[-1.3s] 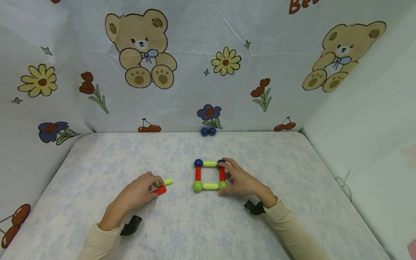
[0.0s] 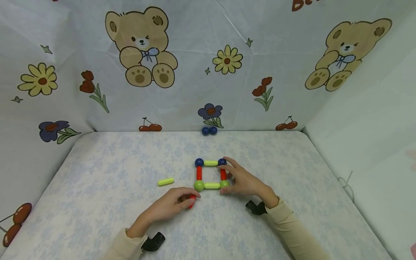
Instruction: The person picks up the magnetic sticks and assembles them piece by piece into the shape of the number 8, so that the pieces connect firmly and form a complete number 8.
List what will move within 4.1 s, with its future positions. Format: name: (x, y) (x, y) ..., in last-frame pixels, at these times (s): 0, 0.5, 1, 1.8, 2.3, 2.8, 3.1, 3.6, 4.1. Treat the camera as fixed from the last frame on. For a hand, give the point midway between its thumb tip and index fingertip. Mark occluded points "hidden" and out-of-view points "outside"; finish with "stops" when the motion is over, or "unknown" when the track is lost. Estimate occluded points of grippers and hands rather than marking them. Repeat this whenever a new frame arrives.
dark blue magnetic ball: (213, 131) (213, 131) (213, 131) (213, 131) (216, 134) (220, 136) (215, 144) (204, 186) (199, 210)
right hand: (221, 180) (221, 179) (222, 172) (217, 130) (216, 134) (219, 137) (215, 147) (205, 190) (198, 215)

